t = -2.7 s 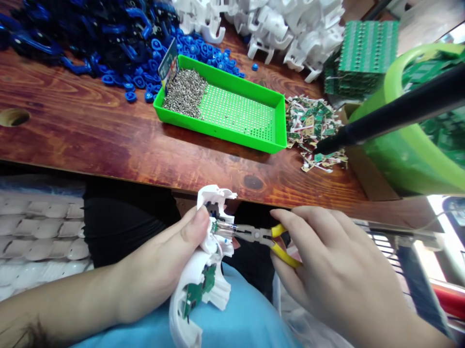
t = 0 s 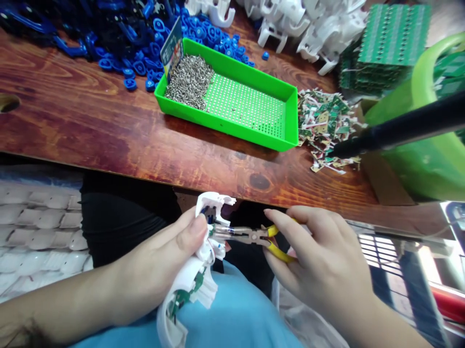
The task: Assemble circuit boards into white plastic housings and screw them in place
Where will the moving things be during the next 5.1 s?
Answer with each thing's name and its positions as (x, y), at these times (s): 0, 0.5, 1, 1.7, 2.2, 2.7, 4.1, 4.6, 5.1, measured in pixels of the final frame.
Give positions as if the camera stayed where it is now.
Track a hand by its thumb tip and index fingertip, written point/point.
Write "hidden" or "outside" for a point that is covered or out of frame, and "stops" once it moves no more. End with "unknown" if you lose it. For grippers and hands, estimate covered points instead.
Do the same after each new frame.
yellow-handled needle-nose pliers: (260, 237) (255, 238) (257, 237) (254, 240) (252, 235) (278, 238) (251, 243) (246, 254) (262, 253)
left hand: (198, 218)/(226, 227) (203, 215)/(226, 203) (196, 208)/(226, 227) (191, 212)/(226, 223) (198, 212)/(217, 212) (194, 217)/(217, 220) (215, 224)/(235, 207) unknown
right hand: (271, 235)/(270, 212) (264, 242)/(266, 218) (263, 238)/(266, 214) (265, 239)/(266, 217) (260, 237)/(258, 226) (277, 239)/(276, 231) (254, 239)/(254, 233) (248, 249)/(246, 249) (268, 250)/(266, 232)

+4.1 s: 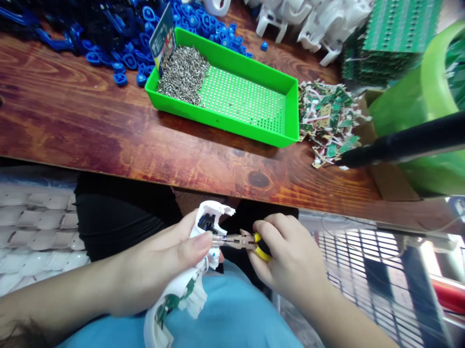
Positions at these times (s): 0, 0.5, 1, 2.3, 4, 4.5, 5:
white plastic housing with fitted circuit boards: (193, 271) (193, 273) (193, 275) (194, 265) hidden (205, 244) (207, 245)
yellow-handled needle-nose pliers: (250, 243) (245, 254) (261, 254) (256, 244) (249, 243) (249, 245) (254, 244)
right hand: (254, 239)/(254, 233) (248, 249)/(246, 249) (268, 250)/(265, 232) (255, 250)/(254, 247) (248, 248)/(245, 242) (253, 247)/(245, 233) (255, 244)/(250, 229)

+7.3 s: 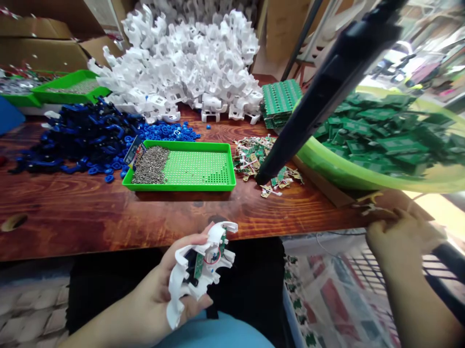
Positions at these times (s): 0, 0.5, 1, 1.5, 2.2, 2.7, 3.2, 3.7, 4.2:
white plastic housing with fitted circuit boards: (201, 267) (198, 265) (198, 271) (199, 274) (208, 272) (207, 271) (211, 286) (210, 288) (202, 285)
left hand: (203, 293)/(201, 241) (197, 293)/(201, 242) (179, 297)/(207, 236) (179, 291)/(208, 235) (180, 275)/(199, 239) (180, 278)/(202, 239) (166, 271)/(211, 260) (168, 279)/(214, 264) (170, 277)/(213, 267)

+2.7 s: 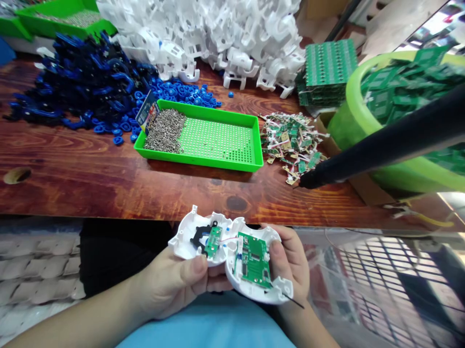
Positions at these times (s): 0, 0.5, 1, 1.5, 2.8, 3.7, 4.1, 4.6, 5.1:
white plastic housing with fitted circuit boards: (231, 255) (236, 272) (234, 274) (232, 274) (240, 280) stops
left hand: (206, 263)/(229, 222) (191, 253)/(239, 245) (194, 263)/(243, 251) (195, 260)/(241, 254) (199, 262)/(247, 274) (201, 262)/(250, 286) (201, 257)/(247, 283) (201, 252)/(246, 286) (200, 249)/(249, 271)

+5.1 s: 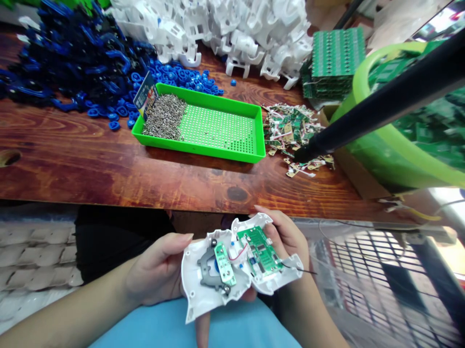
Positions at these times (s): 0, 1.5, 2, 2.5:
white plastic housing with fitted circuit boards: (240, 264) (238, 269) (248, 173) (260, 66)
left hand: (201, 236)/(250, 257) (194, 316)/(232, 245) unknown
right hand: (265, 224)/(255, 209) (270, 225)/(258, 210) (277, 237)/(272, 224) (398, 141)/(389, 125)

